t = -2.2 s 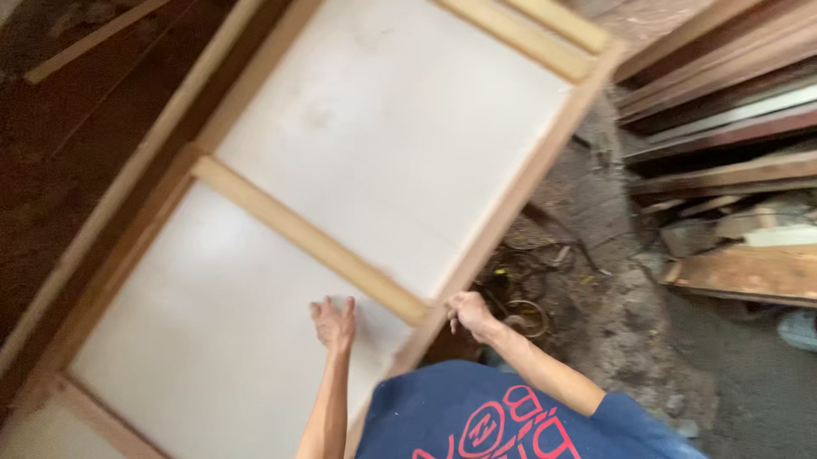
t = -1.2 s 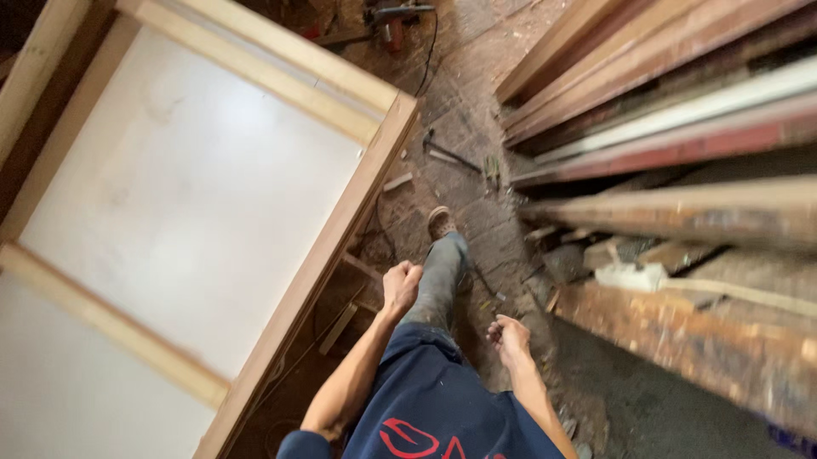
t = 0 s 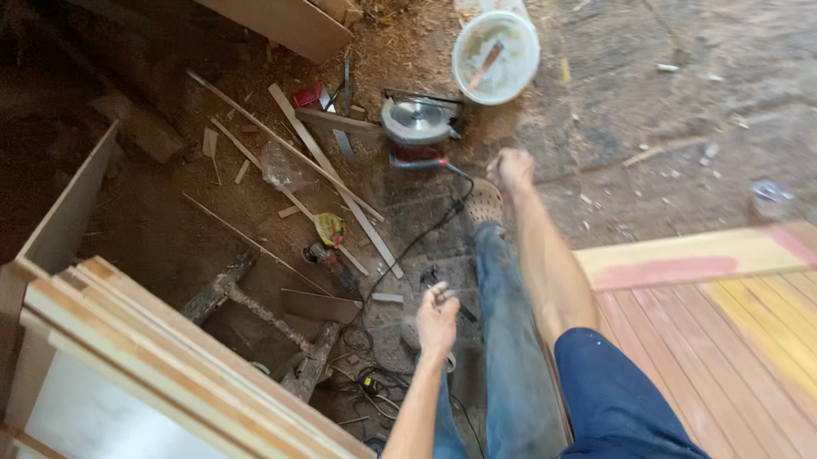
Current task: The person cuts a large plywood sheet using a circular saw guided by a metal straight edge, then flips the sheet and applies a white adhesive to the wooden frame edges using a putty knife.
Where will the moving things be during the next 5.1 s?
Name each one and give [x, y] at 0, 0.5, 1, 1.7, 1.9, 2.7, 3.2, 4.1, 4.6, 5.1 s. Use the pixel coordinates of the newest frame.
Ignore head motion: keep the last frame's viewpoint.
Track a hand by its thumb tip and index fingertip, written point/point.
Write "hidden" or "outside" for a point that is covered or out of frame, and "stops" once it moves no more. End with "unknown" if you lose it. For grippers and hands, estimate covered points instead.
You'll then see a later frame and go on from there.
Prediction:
white plastic glue bucket: [495, 57] [497, 56] [468, 255] outside outside outside stops
wooden-handled putty knife: [486, 65] [485, 66] [439, 272] outside outside outside outside outside [10, 364] [14, 339]
left hand: [454, 302]/[445, 287] [449, 285]/[444, 279] [408, 380]/[406, 366] outside outside outside outside [241, 415]/[234, 423] [243, 418]/[231, 427] [241, 422]/[230, 431]
right hand: [501, 154]/[494, 162] [510, 87]/[510, 79] [498, 261]/[503, 241] outside outside outside outside [48, 456]/[57, 442] [63, 335]/[66, 326] [64, 308]/[66, 308]

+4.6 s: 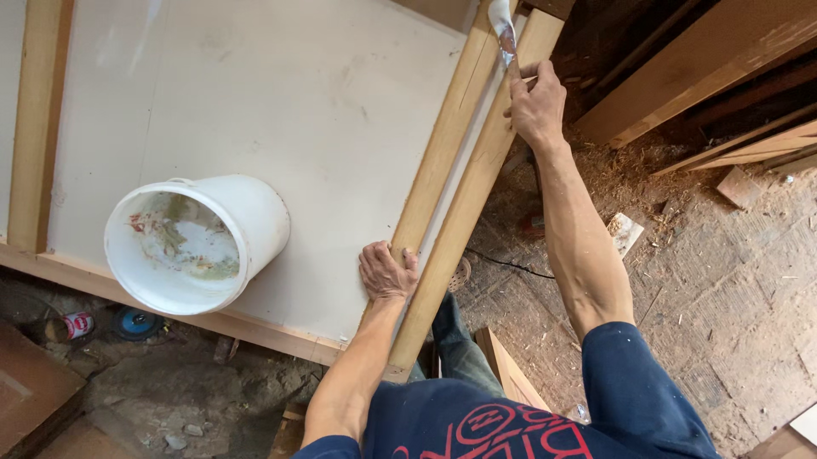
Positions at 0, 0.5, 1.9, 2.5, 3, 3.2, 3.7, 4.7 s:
wooden-handled putty knife: [507, 46] [508, 29] [437, 185] [473, 127] [491, 74] [462, 139] [429, 234] [408, 295]
left hand: [407, 251]/[387, 243] [407, 253]/[387, 246] [410, 248]/[392, 242] [406, 252]/[385, 249] [404, 251]/[383, 245] [403, 250]/[382, 246] [385, 269]/[374, 262] [318, 318]/[315, 318]
right hand: [514, 79]/[523, 80] [521, 62]/[517, 60] [468, 222]/[461, 210] [481, 170]/[479, 151] [494, 119]/[489, 99] [472, 184]/[468, 162] [446, 275]/[433, 254] [432, 326]/[413, 312]

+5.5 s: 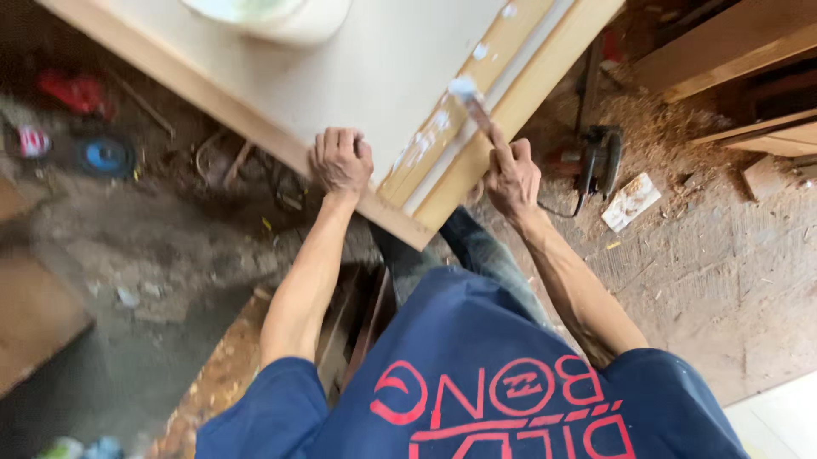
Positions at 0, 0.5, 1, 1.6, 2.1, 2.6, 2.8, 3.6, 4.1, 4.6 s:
wooden-handled putty knife: [476, 110] outside outside [512, 50] [401, 159] outside outside [360, 217] [381, 224] [393, 197]
left hand: [361, 140]/[359, 133] [457, 64]/outside [460, 57]/outside [463, 52]/outside [349, 111]/[359, 93] [254, 121]/[249, 72] [255, 117]/[250, 70] [256, 113]/[252, 60] [255, 114]/[252, 63] [252, 115]/[249, 67]
right hand: [496, 155]/[495, 122] [566, 45]/[578, 5] outside [491, 103]/[514, 70] [386, 203]/[397, 172] outside [249, 33]/[251, 19] [339, 241]/[354, 237] [358, 245]/[375, 242] [368, 220]/[385, 212]

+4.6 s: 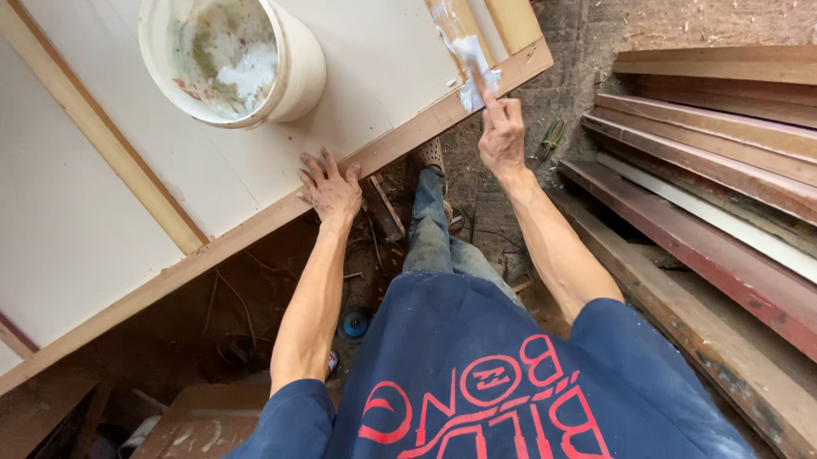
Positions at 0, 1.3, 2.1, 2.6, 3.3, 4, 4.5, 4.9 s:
wooden-handled putty knife: [476, 74] [478, 126] [290, 117] [356, 137] [415, 154] [362, 199] [227, 267] [243, 234]
left hand: [356, 168]/[323, 152] [316, 202]/[267, 205] [308, 235]/[275, 206] [302, 238]/[273, 203] [272, 263]/[256, 221] [246, 276]/[224, 240] [246, 270]/[218, 244] [252, 276]/[218, 248]
right hand: [487, 112]/[487, 90] [474, 163]/[473, 143] [320, 142]/[308, 134] unknown

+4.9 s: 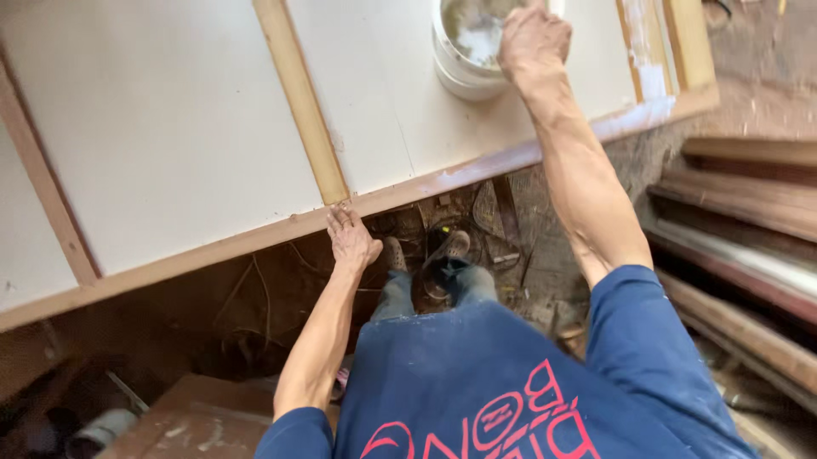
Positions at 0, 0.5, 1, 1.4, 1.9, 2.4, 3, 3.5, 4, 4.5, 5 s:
wooden-handled putty knife: [448, 176] [521, 121] [448, 203] [395, 213] [387, 215] [376, 217] [318, 239] [303, 244] [290, 249] [278, 254] [266, 260]
left hand: [371, 242]/[344, 207] [370, 244]/[342, 206] [314, 260]/[305, 218] [310, 264]/[300, 220] [287, 268]/[269, 226] [272, 269]/[245, 229] [274, 263]/[247, 232] [309, 227]/[299, 208] [243, 260]/[239, 249] [174, 278]/[175, 267] [158, 290]/[161, 279]
right hand: [516, 49]/[518, 41] [541, 147]/[531, 138] [451, 229]/[453, 216] [403, 238]/[400, 217] [390, 239]/[391, 242] [378, 238]/[377, 215] [331, 267]/[313, 243] unknown

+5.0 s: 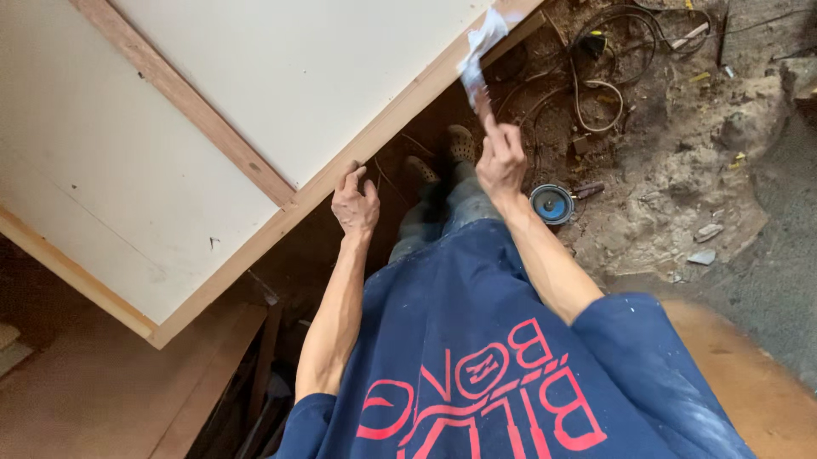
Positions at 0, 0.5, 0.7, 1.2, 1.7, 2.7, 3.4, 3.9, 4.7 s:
wooden-handled putty knife: [477, 92] [442, 87] [426, 110] [452, 85] [315, 202] [272, 232] [252, 267] [276, 258] [188, 330]
left hand: [367, 184]/[364, 171] [373, 183]/[366, 170] [366, 191]/[362, 179] [304, 237]/[301, 228] [276, 271]/[253, 254] [289, 282]/[257, 261] [236, 313]/[208, 296] [226, 324]/[198, 306] [234, 373]/[226, 366]
right hand: [493, 135]/[494, 112] [478, 124]/[466, 99] [452, 132]/[442, 112] [461, 120]/[459, 102] [343, 232]/[329, 218] [312, 251]/[285, 244] [286, 292]/[266, 275] [294, 281]/[276, 270] [223, 335]/[192, 332]

